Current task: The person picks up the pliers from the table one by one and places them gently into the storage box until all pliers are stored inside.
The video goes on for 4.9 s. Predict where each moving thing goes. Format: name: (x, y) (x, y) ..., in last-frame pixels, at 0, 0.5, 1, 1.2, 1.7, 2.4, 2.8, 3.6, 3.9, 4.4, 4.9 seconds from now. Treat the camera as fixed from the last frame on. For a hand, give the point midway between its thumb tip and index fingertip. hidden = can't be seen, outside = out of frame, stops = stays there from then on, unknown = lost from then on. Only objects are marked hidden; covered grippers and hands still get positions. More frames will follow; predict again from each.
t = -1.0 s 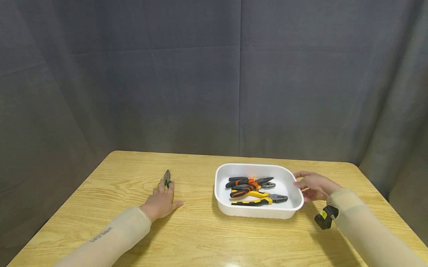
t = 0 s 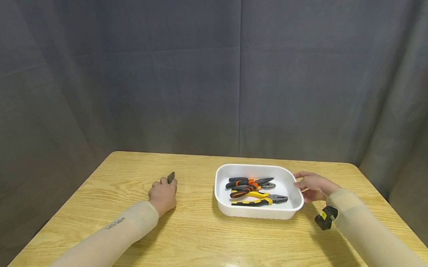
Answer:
pliers with green and black handles: (169, 179) (168, 179) (169, 176) (169, 175) (169, 174) (171, 172) (174, 171) (184, 172) (186, 171) (193, 170) (200, 170)
left hand: (178, 186) (175, 187) (175, 184) (174, 184) (171, 183) (172, 182) (174, 181) (182, 182) (185, 181) (190, 181) (196, 180)

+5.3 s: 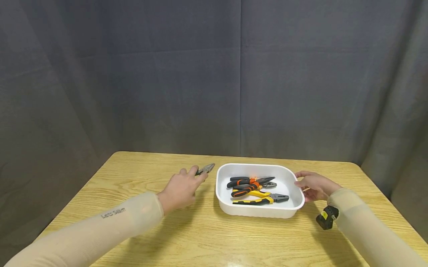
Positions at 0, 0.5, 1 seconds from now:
pliers with green and black handles: (205, 170) (211, 170) (217, 173)
left hand: (201, 181) (207, 182) (210, 183)

